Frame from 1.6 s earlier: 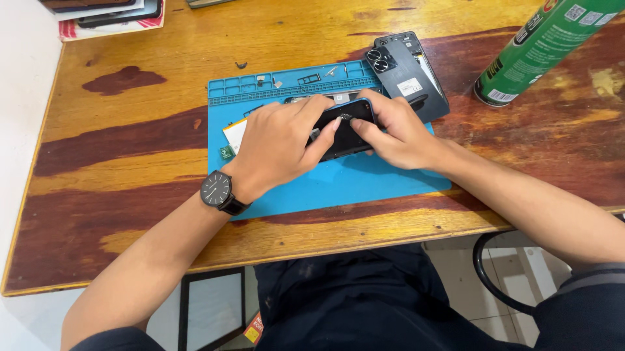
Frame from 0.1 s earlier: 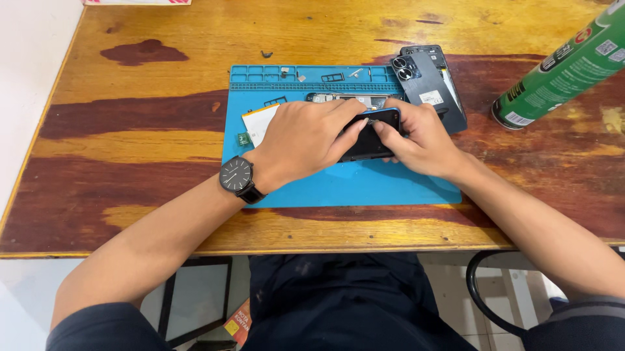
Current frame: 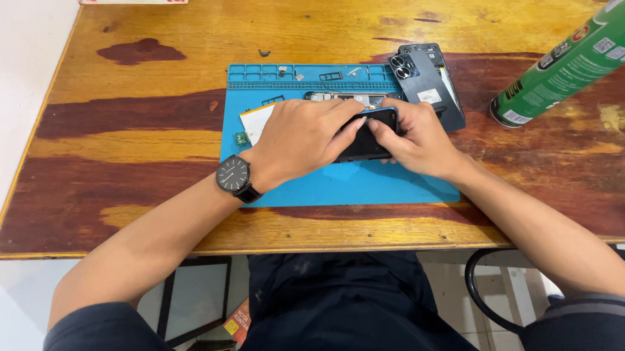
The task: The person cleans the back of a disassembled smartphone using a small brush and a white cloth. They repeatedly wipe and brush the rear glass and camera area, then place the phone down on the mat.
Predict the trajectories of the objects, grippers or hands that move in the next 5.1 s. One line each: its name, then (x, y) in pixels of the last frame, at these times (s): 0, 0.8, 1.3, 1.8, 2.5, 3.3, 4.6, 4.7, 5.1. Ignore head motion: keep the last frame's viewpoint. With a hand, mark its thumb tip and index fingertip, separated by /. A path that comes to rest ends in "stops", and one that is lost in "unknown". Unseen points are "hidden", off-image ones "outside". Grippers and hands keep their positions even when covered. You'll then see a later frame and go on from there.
black phone back cover with blue rim: (349, 136) (342, 141) (340, 140) (339, 142) (339, 143) (337, 141) (305, 110) (306, 111) (310, 116)
small black cleaning brush: (438, 112) (438, 112) (438, 112) (438, 112) (438, 112) (438, 112) (406, 135) (405, 148) (400, 139)
left hand: (360, 125)/(358, 111) (358, 130)/(355, 114) (356, 133)/(354, 116) (355, 133)/(353, 116) (355, 132)/(354, 117) (358, 129)/(348, 120) (320, 91)/(307, 84) (321, 93)/(308, 85) (329, 98)/(318, 89)
right hand: (370, 124)/(372, 131) (368, 128)/(362, 125) (365, 128)/(360, 123) (371, 128)/(359, 121) (368, 132)/(360, 126) (386, 129)/(369, 133) (393, 148)/(398, 141) (398, 160)/(410, 155) (387, 151)/(397, 147)

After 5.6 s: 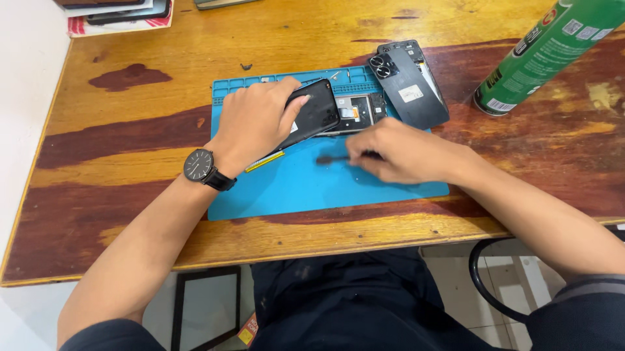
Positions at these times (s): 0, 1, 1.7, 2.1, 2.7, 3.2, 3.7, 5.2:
small black cleaning brush: (363, 156) (390, 158) (381, 158) (366, 170) (373, 155) (371, 156) (361, 184) (367, 162)
left hand: (304, 98)/(291, 93) (305, 102)/(289, 99) (311, 107)/(299, 100) (316, 111)/(301, 104) stops
right hand: (361, 166)/(357, 163) (378, 180)/(403, 170) (364, 177)/(388, 171) (348, 182)/(374, 174) (354, 170)/(379, 165) (354, 169)/(379, 167) (340, 199)/(367, 187) (345, 178)/(375, 166)

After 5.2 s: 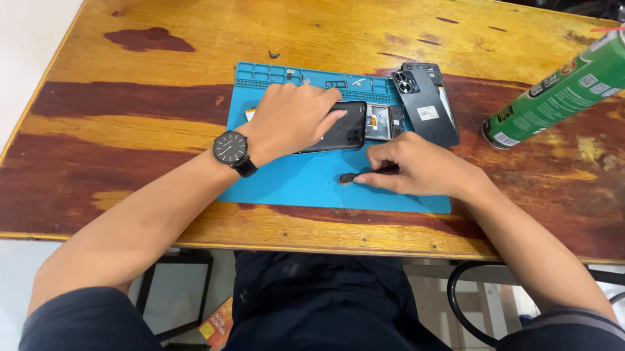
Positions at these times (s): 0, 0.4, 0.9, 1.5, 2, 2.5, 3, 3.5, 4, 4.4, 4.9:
black phone back cover with blue rim: (319, 127) (320, 126) (324, 130) stops
small black cleaning brush: (385, 172) (387, 173) (394, 137) (387, 156) (388, 154) (393, 151) stops
left hand: (341, 115)/(328, 106) (342, 115)/(330, 106) (337, 110)/(334, 105) (342, 110)/(339, 106) stops
right hand: (361, 183)/(392, 177) (363, 187)/(390, 177) (377, 141)/(389, 135) (357, 175)/(352, 119) (361, 171)/(352, 119) (366, 169)/(357, 120) (364, 170)/(351, 119) (363, 171)/(353, 124) (364, 168)/(351, 119) (361, 168)/(355, 124) (364, 170)/(352, 117)

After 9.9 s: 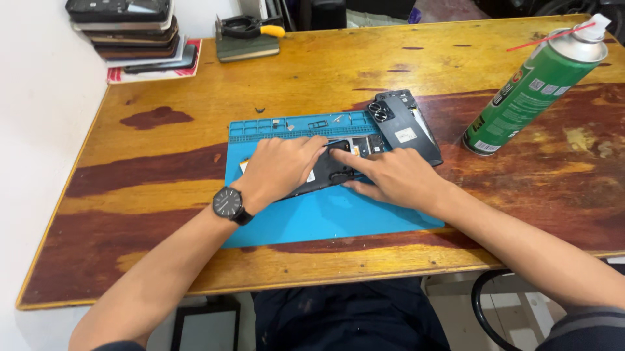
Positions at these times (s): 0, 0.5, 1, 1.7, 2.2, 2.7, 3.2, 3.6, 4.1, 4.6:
black phone back cover with blue rim: (313, 169) (314, 168) (314, 168) (294, 151) (251, 113) (253, 120) (267, 145) (288, 173) (294, 175) (303, 176)
small black cleaning brush: (373, 171) (373, 170) (374, 157) (392, 143) (396, 147) (393, 174) stops
small silver metal blade: (338, 119) (338, 119) (338, 119) (338, 119) (338, 119) (338, 119) (342, 126) (345, 132) (349, 139) (331, 157)
left hand: (322, 151)/(323, 143) (322, 150)/(323, 141) (318, 150)/(325, 143) (312, 132)/(295, 126) (249, 82)/(242, 100) (254, 82)/(248, 108) (282, 117)/(271, 131) (309, 152)/(301, 146) (312, 153)/(307, 150) (320, 169)/(321, 145)
right hand: (348, 188)/(335, 151) (350, 186)/(337, 154) (351, 166)/(367, 164) (371, 148)/(378, 145) (374, 156)/(384, 151) (364, 166)/(367, 147) (340, 123)/(331, 118) (338, 121)/(338, 116) (356, 142)/(352, 137) (345, 163)/(336, 155)

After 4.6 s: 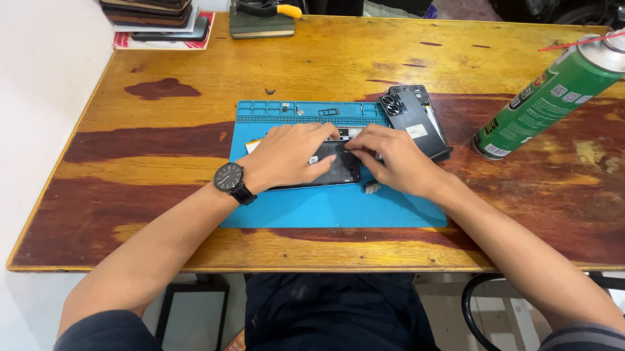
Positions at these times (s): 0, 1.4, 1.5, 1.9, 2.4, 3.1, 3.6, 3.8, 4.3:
left hand: (332, 159)/(335, 134) (348, 181)/(341, 135) stops

